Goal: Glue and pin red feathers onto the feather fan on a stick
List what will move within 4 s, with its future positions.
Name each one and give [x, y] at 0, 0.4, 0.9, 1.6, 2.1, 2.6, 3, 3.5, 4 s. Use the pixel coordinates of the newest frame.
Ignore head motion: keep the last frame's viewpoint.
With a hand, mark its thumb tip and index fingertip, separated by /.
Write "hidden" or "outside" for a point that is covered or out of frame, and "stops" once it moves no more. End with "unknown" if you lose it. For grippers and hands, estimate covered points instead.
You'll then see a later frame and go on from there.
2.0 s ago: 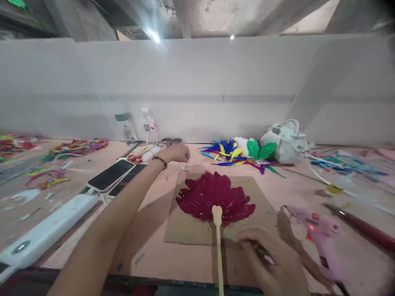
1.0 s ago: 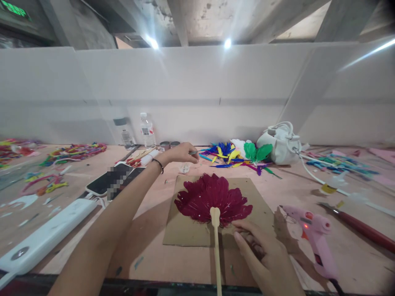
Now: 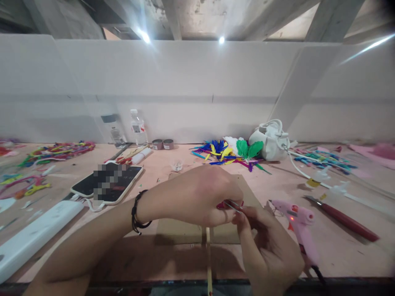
teal metal tweezers: [231, 205] [238, 206] [240, 210] [234, 198] [200, 153] [173, 150] [179, 162] [190, 184] [211, 226]
left hand: [231, 212]/[237, 219] [237, 212]/[244, 223] [238, 214]/[235, 220] [236, 220]/[235, 221] [201, 161]/[202, 166] [177, 159]/[176, 155] [191, 163]/[198, 163] [204, 226]/[215, 223] [205, 227]/[214, 232]
right hand: [239, 214]/[240, 212] [244, 216]/[244, 215] [246, 216]/[243, 211] [242, 215]/[244, 219] [248, 210]/[243, 219] [237, 209]/[236, 216] [239, 207]/[235, 219] [223, 216]/[219, 229] [219, 221]/[219, 235]

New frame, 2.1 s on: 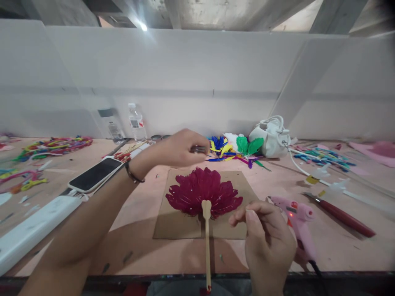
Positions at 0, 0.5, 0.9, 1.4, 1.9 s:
teal metal tweezers: [200, 149] [172, 146] [178, 158] [189, 180] [211, 222]
left hand: [201, 157]/[201, 162] [175, 155]/[174, 151] [190, 159]/[198, 160] [204, 222]/[214, 219] [204, 223]/[213, 228]
right hand: [248, 207]/[243, 215] [237, 205]/[235, 213] [239, 203]/[234, 215] [222, 213]/[219, 225] [219, 217]/[218, 231]

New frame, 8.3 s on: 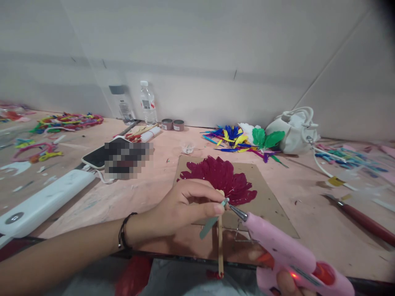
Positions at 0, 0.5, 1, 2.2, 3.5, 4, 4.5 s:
red feather fan on a stick: [218, 181] [218, 181] [218, 181] [218, 181] [216, 196] stops
teal metal tweezers: [211, 222] [204, 225] [217, 201] [194, 164] hidden hidden hidden
small white bead: [227, 200] [227, 208] [222, 198] [197, 161] [204, 170] [203, 172] hidden
left hand: [226, 209]/[229, 215] [225, 216]/[226, 222] [221, 203]/[219, 208] [198, 164]/[196, 169] [201, 171]/[205, 171] [200, 173]/[201, 175] [200, 174]/[201, 175]

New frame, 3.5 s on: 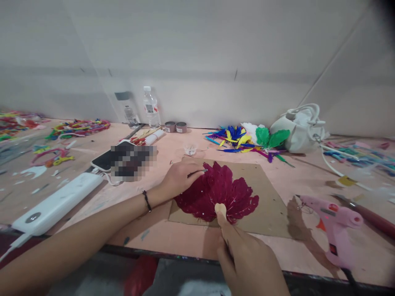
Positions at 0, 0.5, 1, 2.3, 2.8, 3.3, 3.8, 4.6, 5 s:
left hand: [204, 172]/[208, 172] [203, 174]/[204, 176] stops

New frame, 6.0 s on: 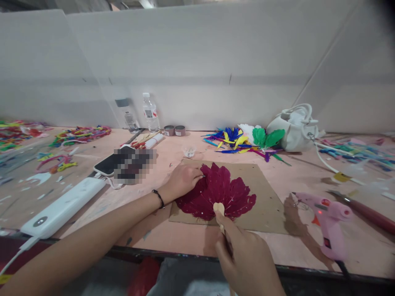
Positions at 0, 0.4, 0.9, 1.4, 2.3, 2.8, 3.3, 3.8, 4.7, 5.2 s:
left hand: [201, 176]/[202, 180] [202, 176]/[201, 180] [201, 176]/[202, 180] [202, 176]/[203, 178] [202, 175]/[204, 177] [201, 171]/[203, 170] [202, 175]/[205, 175] [203, 178]/[205, 177] stops

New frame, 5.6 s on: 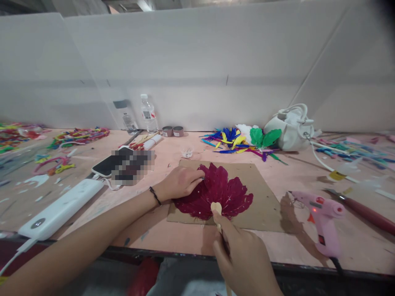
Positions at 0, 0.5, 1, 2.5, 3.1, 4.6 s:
red feather fan on a stick: [214, 195] [214, 195] [214, 195] [210, 191] [210, 191] [212, 183]
teal metal tweezers: hidden hidden hidden [192, 143] [190, 137] [210, 204]
left hand: [201, 180]/[204, 181] [201, 179]/[203, 179] [201, 180]/[203, 181] [192, 147]/[190, 141] [188, 142]/[187, 143] [232, 227]/[230, 226]
right hand: [223, 236]/[213, 208] [224, 237]/[212, 209] [223, 235]/[213, 208] [212, 225]/[208, 207] [213, 226]/[210, 206] [238, 226]/[228, 223]

